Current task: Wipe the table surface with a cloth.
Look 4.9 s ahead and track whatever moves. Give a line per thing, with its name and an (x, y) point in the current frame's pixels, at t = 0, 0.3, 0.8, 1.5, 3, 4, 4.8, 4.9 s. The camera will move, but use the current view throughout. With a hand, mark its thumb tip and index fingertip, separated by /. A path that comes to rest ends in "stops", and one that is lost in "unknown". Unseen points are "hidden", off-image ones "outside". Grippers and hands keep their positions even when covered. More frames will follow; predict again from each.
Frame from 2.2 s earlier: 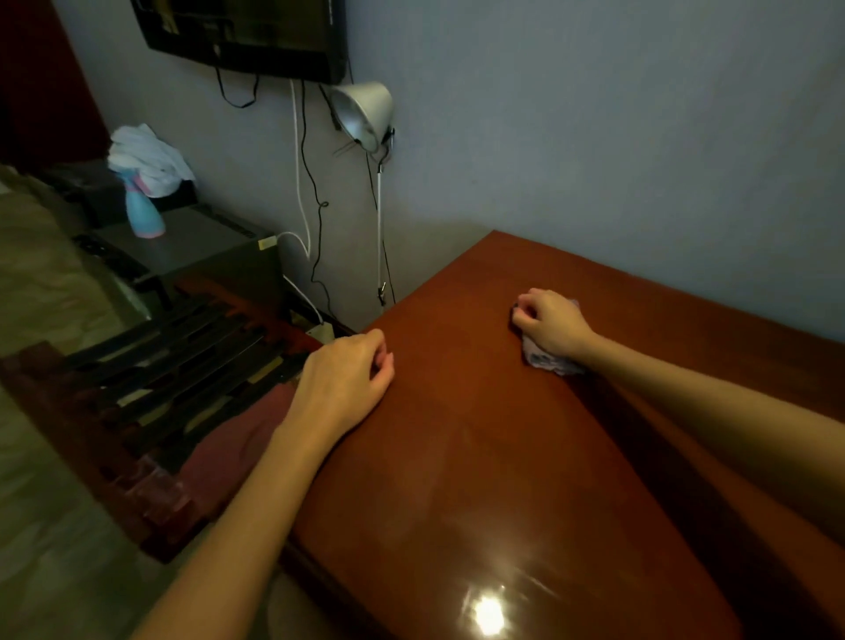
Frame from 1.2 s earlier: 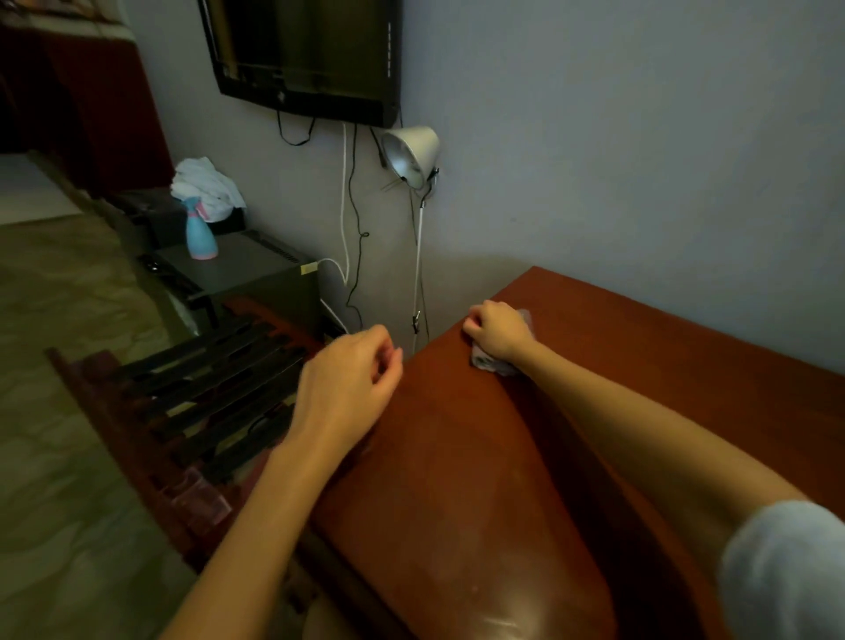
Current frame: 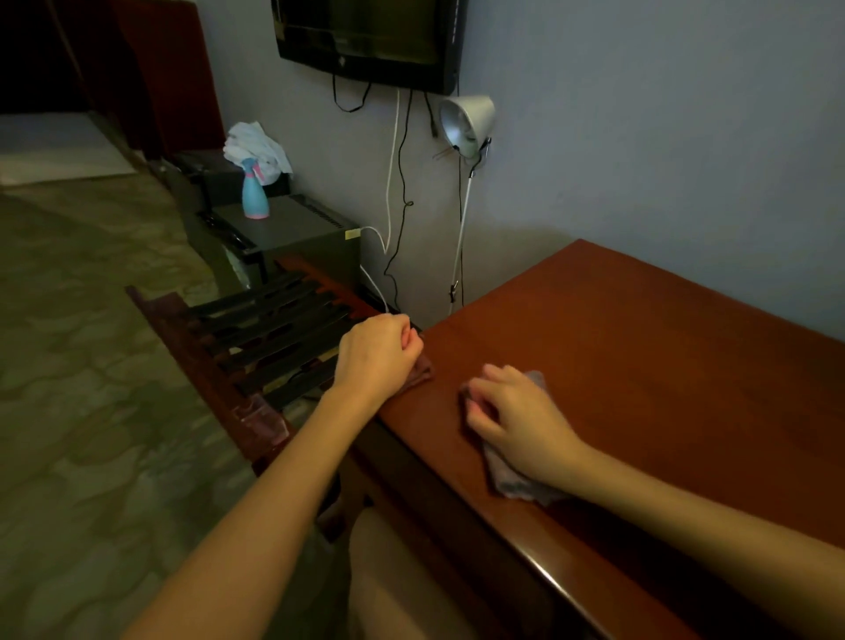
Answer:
small grey-purple cloth: (516, 459) (521, 373) (508, 503) (528, 530) (619, 555) (632, 395) (661, 397) (633, 371)
left hand: (411, 325)/(399, 348) (411, 326)/(402, 349) (408, 326)/(397, 348) (411, 325)/(401, 348) (491, 361)/(481, 372) stops
right hand: (466, 400)/(483, 416) (494, 324)/(502, 339) (448, 456)/(466, 466) (456, 491)/(486, 499) (551, 499)/(581, 512) (586, 349)/(611, 367) (617, 358)/(638, 373) (597, 334)/(614, 348)

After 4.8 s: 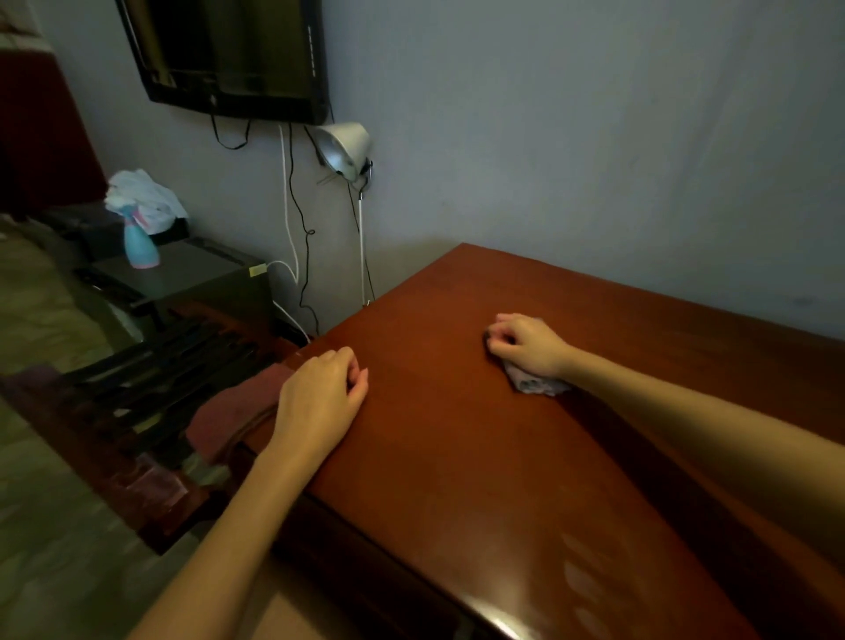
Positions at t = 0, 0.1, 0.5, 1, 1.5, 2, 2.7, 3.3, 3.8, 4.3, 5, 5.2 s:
small grey-purple cloth: (529, 371) (508, 353) (469, 396) (535, 346) (495, 391) (563, 358) (501, 359) (498, 302) (544, 319) (477, 316) (474, 284) (484, 311)
left hand: (363, 365)/(356, 379) (364, 365)/(357, 378) (376, 364)/(366, 375) (422, 344)/(414, 357) (423, 345)/(412, 358) (455, 313)/(445, 323) (451, 306)/(441, 316) (453, 302)/(446, 312) (452, 306)/(450, 316) stops
right hand: (489, 343)/(508, 353) (473, 325)/(488, 335) (421, 366)/(443, 377) (495, 313)/(512, 327) (450, 359)/(468, 372) (529, 323)/(543, 335) (463, 329)/(478, 337) (480, 271)/(487, 279) (515, 289)/(524, 305) (450, 293)/(461, 302) (453, 261)/(458, 268) (453, 293)/(466, 298)

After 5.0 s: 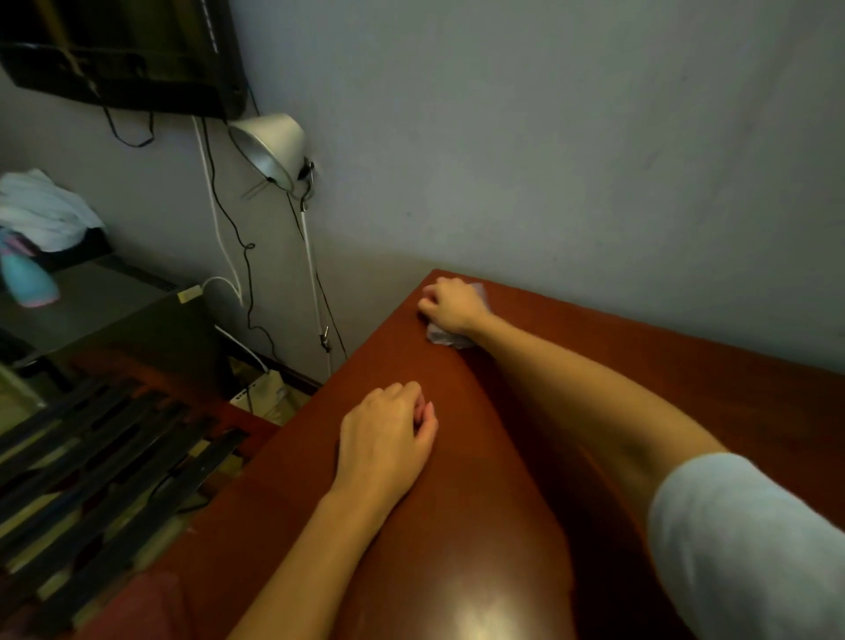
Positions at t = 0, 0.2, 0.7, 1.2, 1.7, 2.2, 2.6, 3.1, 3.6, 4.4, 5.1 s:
small grey-purple cloth: (453, 327) (470, 380) (533, 314) (557, 378) (455, 353) (549, 331) (515, 412) (538, 336) (620, 424) (629, 413) (586, 442)
left hand: (430, 398)/(420, 415) (429, 402)/(418, 420) (430, 402)/(420, 422) (431, 404)/(423, 424) (431, 404)/(421, 421) (431, 401)/(420, 418) (430, 403)/(419, 420) (429, 403)/(420, 423) (467, 398)/(457, 416) (479, 401)/(469, 420) (480, 401)/(468, 418)
right hand: (424, 300)/(431, 306) (427, 356)/(444, 364) (513, 287)/(519, 300) (514, 351)/(533, 361) (420, 329)/(431, 340) (525, 306)/(540, 317) (473, 387)/(492, 394) (517, 309)/(525, 321) (579, 388)/(594, 399) (581, 376)/(598, 390) (534, 402)/(548, 414)

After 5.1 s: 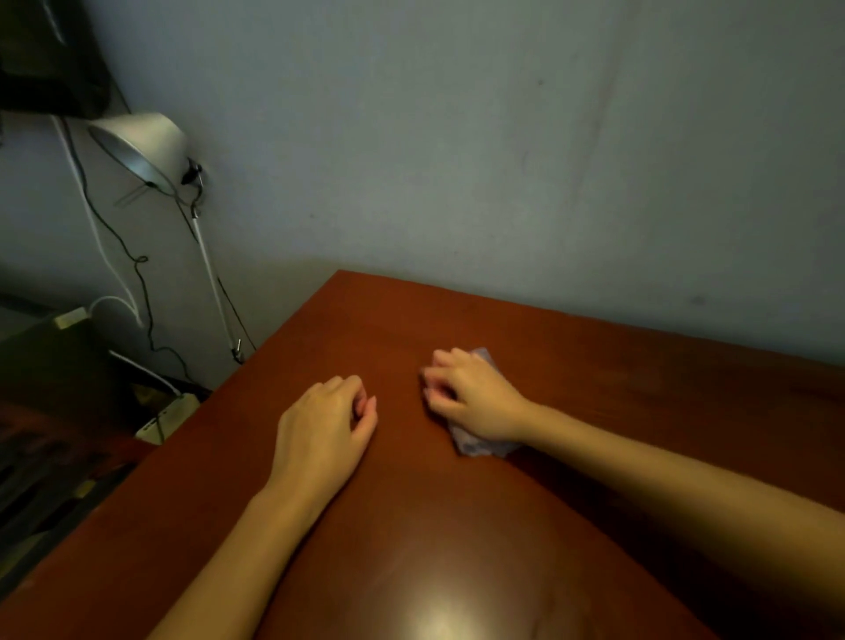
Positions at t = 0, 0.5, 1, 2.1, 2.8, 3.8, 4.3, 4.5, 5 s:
small grey-purple cloth: (477, 422) (476, 358) (532, 424) (462, 407) (483, 423) (267, 577) (384, 572) (364, 403) outside
left hand: (373, 396)/(361, 414) (375, 393)/(365, 412) (374, 396)/(362, 414) (375, 393)/(362, 407) (224, 542)/(200, 575) (54, 567)/(29, 608) (12, 593)/outside (9, 593)/outside outside
right hand: (426, 391)/(442, 400) (449, 323)/(458, 332) (487, 378)/(499, 392) (427, 364)/(437, 368) (444, 381)/(454, 379) (164, 571)/(202, 576) (300, 540)/(328, 554) (314, 376)/(330, 387) outside

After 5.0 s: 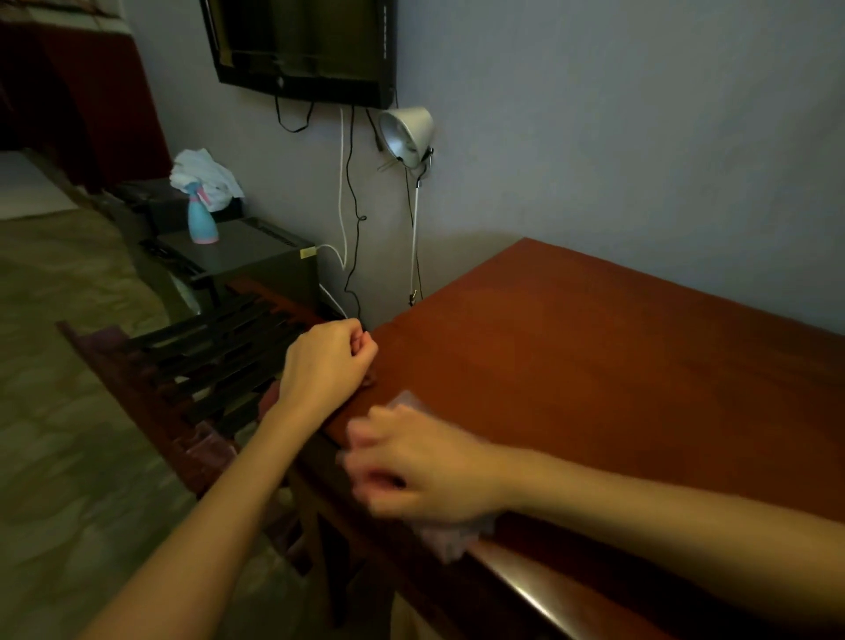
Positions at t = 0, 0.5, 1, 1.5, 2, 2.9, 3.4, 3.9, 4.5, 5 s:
small grey-purple cloth: (433, 504) (509, 346) (529, 524) (548, 524) (651, 419) (611, 444) (760, 534) outside (630, 493) (827, 577)
left hand: (365, 331)/(351, 355) (367, 331)/(359, 356) (387, 327)/(377, 348) (467, 349)/(450, 365) (514, 368)/(495, 384) stops
right hand: (361, 491)/(381, 486) (473, 316)/(490, 326) (452, 501)/(483, 508) (473, 491)/(495, 499) (595, 378)/(619, 392) (550, 400)/(571, 415) (667, 464)/(711, 487) outside (565, 446)/(586, 462) (719, 490)/(776, 520)

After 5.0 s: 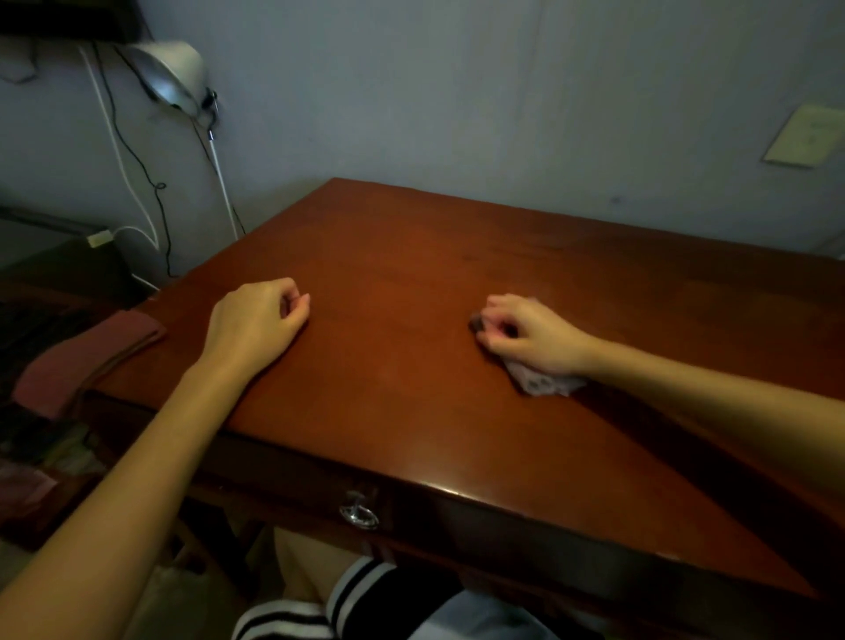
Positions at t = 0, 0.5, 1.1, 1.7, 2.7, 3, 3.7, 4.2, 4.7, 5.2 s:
small grey-purple cloth: (535, 367) (453, 488) (452, 305) (567, 308) (538, 279) (518, 237) (516, 219) (487, 235) (502, 216) (540, 254)
left hand: (309, 293)/(298, 311) (307, 294)/(295, 312) (309, 294)/(297, 313) (422, 266)/(409, 282) (430, 265)/(418, 277) (455, 250)/(444, 264) (493, 239)/(483, 246) (492, 248)/(483, 252) (496, 234)/(487, 244) (494, 245)/(485, 252)
right hand: (476, 336)/(503, 341) (374, 473)/(409, 474) (410, 281)/(421, 292) (525, 277)/(545, 284) (497, 252)/(511, 259) (499, 212)/(506, 223) (503, 199)/(509, 211) (455, 231)/(473, 231) (486, 199)/(495, 206) (516, 232)/(533, 243)

